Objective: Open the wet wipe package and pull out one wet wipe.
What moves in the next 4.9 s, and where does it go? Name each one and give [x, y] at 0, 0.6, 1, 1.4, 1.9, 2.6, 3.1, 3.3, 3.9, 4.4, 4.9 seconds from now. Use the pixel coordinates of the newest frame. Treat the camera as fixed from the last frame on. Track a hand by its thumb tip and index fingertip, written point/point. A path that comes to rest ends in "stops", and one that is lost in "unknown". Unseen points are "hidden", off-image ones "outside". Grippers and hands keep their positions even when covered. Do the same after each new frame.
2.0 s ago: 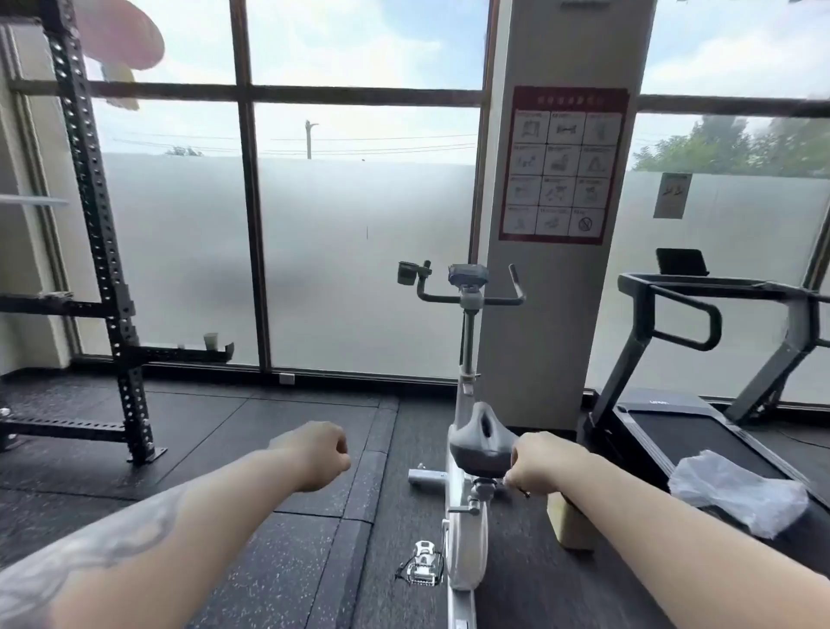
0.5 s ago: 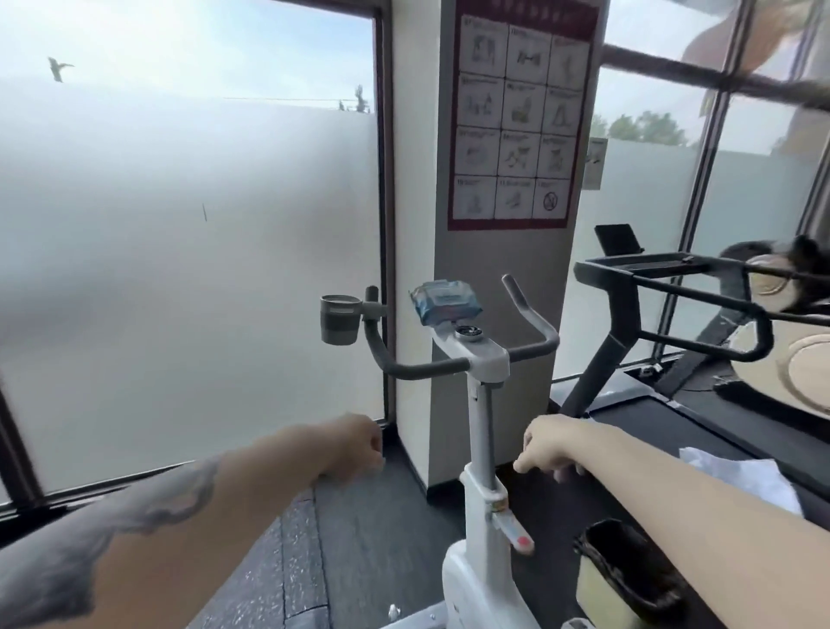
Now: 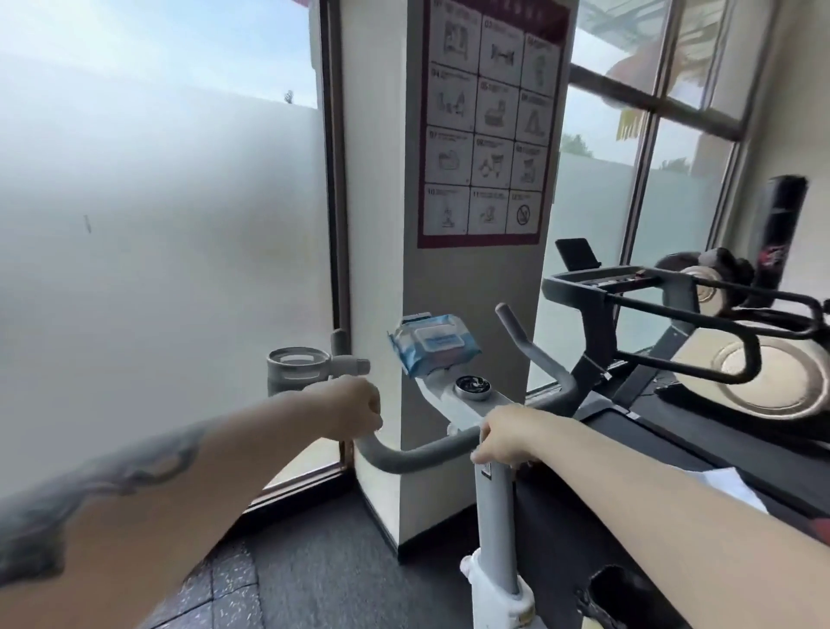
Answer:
white wet wipe: hidden hidden hidden hidden hidden hidden hidden hidden hidden [445, 309] [483, 279]
left hand: [379, 417]/[379, 416] [433, 333]/[432, 331] [464, 340]/[442, 328] [448, 316]/[436, 321] [409, 315]/[423, 313] [440, 346]/[434, 318] [431, 326]/[435, 327] [427, 330]/[433, 321] [424, 331]/[433, 321] [430, 329]/[434, 319] [428, 323]/[430, 313]
right hand: [476, 455]/[486, 460] [481, 358]/[486, 359] [465, 345]/[467, 347] [464, 332]/[467, 336] [457, 333]/[456, 336] [445, 334]/[449, 340] [427, 323]/[429, 323] [444, 335]/[445, 335] [437, 332]/[439, 333] [456, 273]/[455, 277] [503, 221]/[498, 222]

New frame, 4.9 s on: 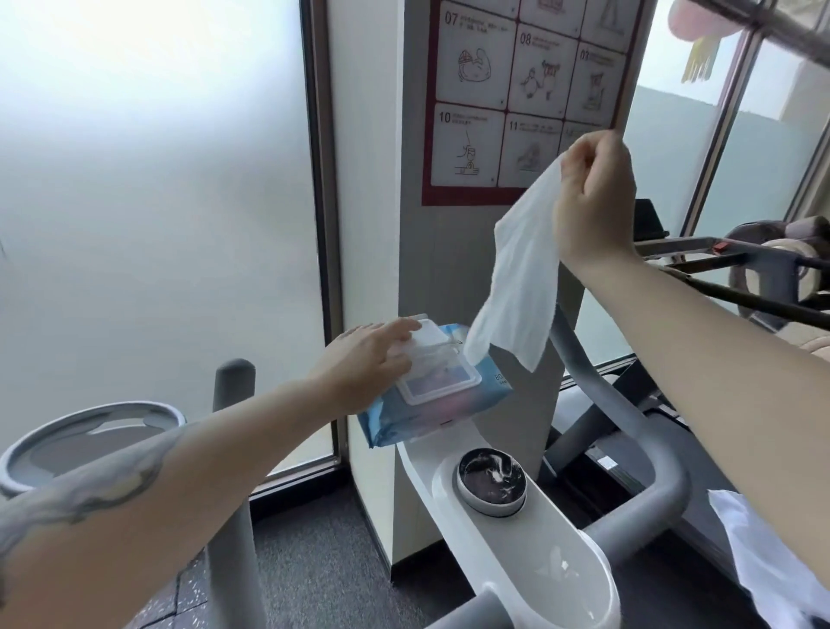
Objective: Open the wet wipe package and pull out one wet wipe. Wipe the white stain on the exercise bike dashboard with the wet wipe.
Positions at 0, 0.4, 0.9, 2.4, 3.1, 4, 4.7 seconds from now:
white wet wipe: [524, 270] [535, 300] [551, 297] [476, 349] [519, 361] [527, 452] [531, 499]
left hand: [411, 352]/[421, 326] [451, 365]/[414, 308] [458, 381]/[451, 388] [439, 308]/[430, 297] [496, 336]/[492, 322] [506, 515]/[475, 427] [490, 524]/[472, 425]
right hand: [581, 147]/[567, 150] [575, 184]/[560, 189] [589, 193]/[575, 194] [509, 340]/[539, 295] [536, 315]/[536, 319] [524, 445]/[509, 434] [542, 511]/[505, 459]

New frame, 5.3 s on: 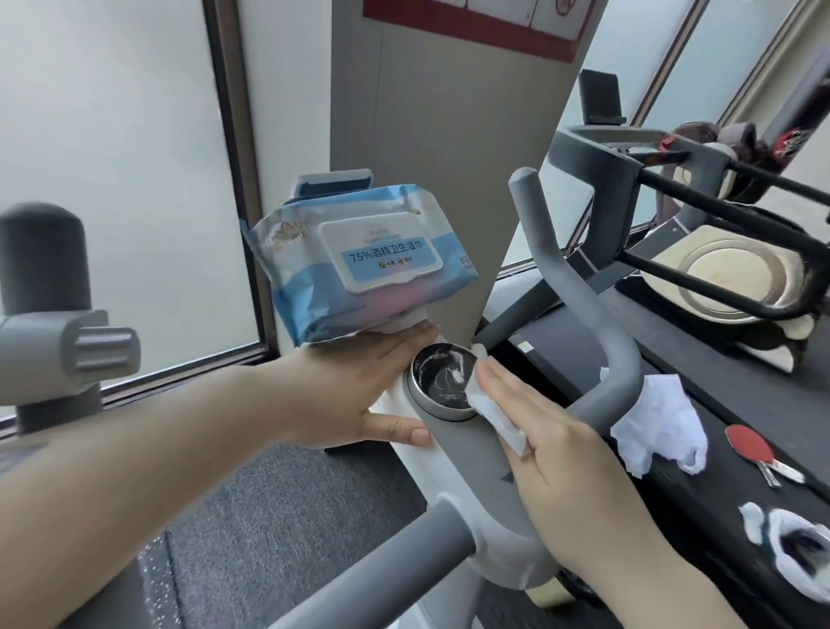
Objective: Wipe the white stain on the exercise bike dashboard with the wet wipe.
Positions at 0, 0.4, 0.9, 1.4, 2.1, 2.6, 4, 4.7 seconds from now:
white wet wipe: [490, 405] [493, 404] [485, 384] [490, 385] [484, 386] [504, 401] [491, 388] [482, 382]
left hand: [435, 432]/[441, 316] [439, 431]/[439, 322] [441, 427]/[437, 322] [452, 424]/[448, 322] [455, 422]/[444, 317] [455, 435]/[443, 321] [452, 432]/[437, 326] [454, 428]/[445, 328]
right hand: [510, 430]/[469, 358] [514, 427]/[468, 360] [488, 389]/[456, 354] [496, 392]/[465, 350] [492, 402]/[468, 339] [513, 418]/[479, 361] [503, 407]/[468, 345] [495, 389]/[458, 345]

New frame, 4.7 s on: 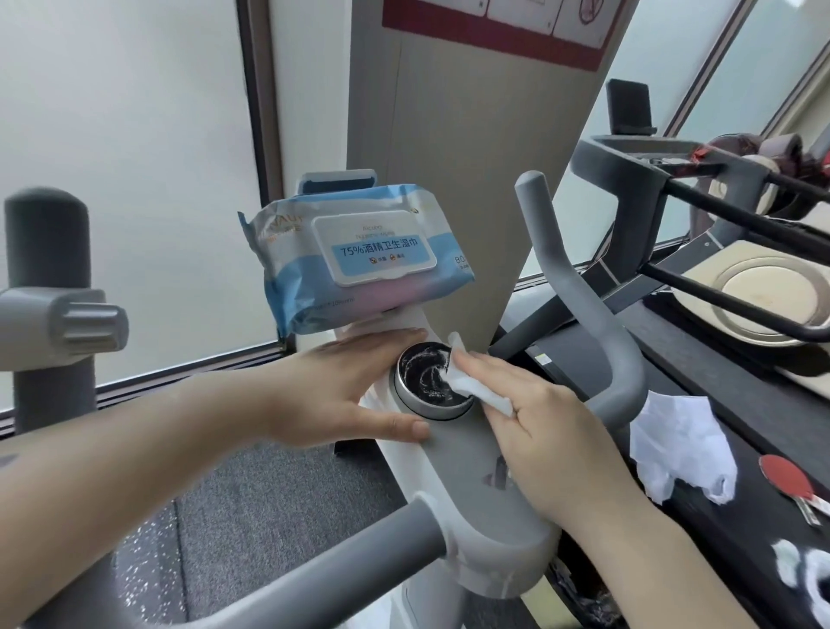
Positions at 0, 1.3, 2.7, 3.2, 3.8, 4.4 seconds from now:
white wet wipe: [468, 381] [475, 407] [469, 378] [473, 384] [464, 369] [481, 394]
right hand: [482, 390]/[446, 343] [495, 442]/[453, 372] [492, 399]/[451, 350] [494, 395]/[450, 358] [487, 379]/[443, 344] [502, 414]/[461, 370]

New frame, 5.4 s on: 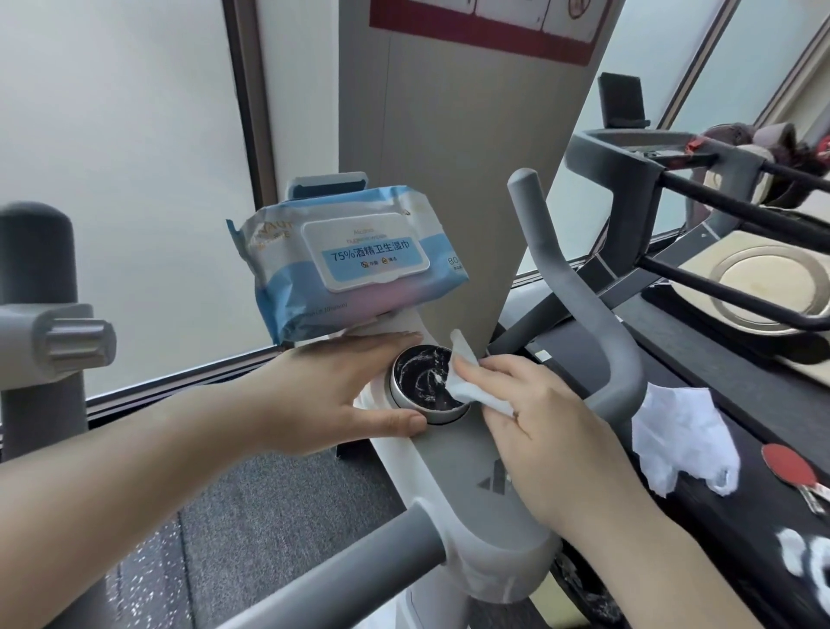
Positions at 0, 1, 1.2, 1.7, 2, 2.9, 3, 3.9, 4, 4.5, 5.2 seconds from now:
white wet wipe: [467, 381] [452, 394] [456, 386] [456, 382] [455, 378] [458, 380] [459, 385] [466, 387] [464, 393] [466, 390] [458, 386]
left hand: [428, 422]/[432, 325] [427, 418]/[434, 326] [427, 421]/[433, 327] [426, 420]/[434, 326] [429, 421]/[440, 328] [426, 421]/[433, 326] [427, 421]/[434, 327] [437, 422]/[441, 330] [446, 425]/[436, 323] stops
right hand: [486, 390]/[447, 348] [475, 432]/[441, 384] [482, 412]/[446, 369] [469, 410]/[430, 370] [455, 383]/[445, 365] [464, 377]/[457, 380] [450, 397]/[444, 387] [474, 400]/[448, 374] [475, 416]/[450, 381] [473, 411]/[446, 373] [471, 401]/[440, 368]

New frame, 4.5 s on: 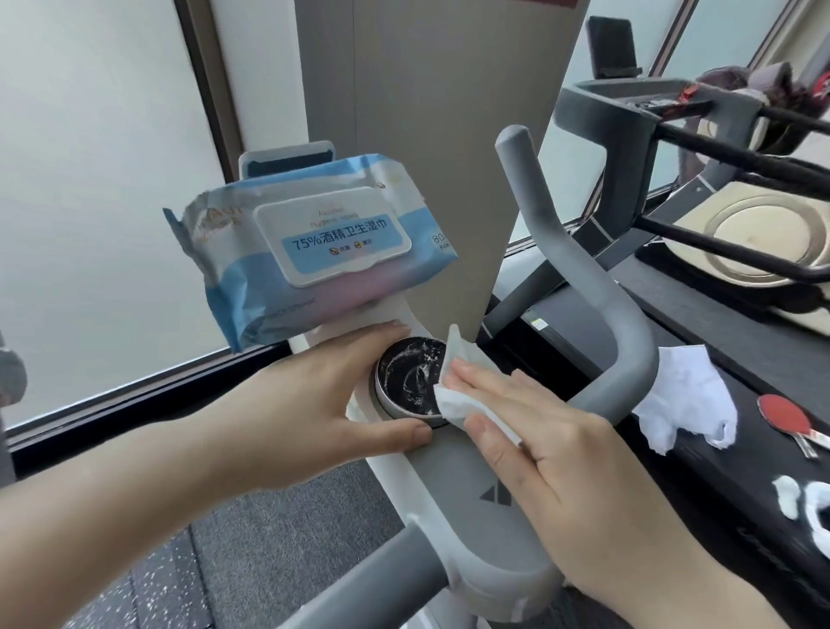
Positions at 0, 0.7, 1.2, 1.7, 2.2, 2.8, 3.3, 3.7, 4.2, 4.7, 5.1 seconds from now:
white wet wipe: [462, 389] [452, 385] [464, 392] [457, 386] [455, 384] [448, 375] [463, 388] [462, 395] [456, 385] [450, 386] [459, 392]
left hand: [434, 440]/[421, 309] [440, 441]/[432, 314] [430, 441]/[424, 306] [423, 403]/[388, 339] [407, 408]/[378, 340] [411, 407]/[384, 348] [410, 441]/[416, 299] [411, 439]/[413, 299] [402, 443]/[418, 311] [404, 442]/[419, 310] [419, 442]/[416, 318]
right hand: [471, 414]/[438, 370] [467, 404]/[430, 365] [474, 426]/[438, 382] [470, 412]/[431, 372] [469, 414]/[431, 380] [464, 395]/[426, 364] [467, 422]/[429, 382] [467, 436]/[431, 386] [467, 417]/[422, 374] [461, 411]/[423, 375] [471, 422]/[432, 386]

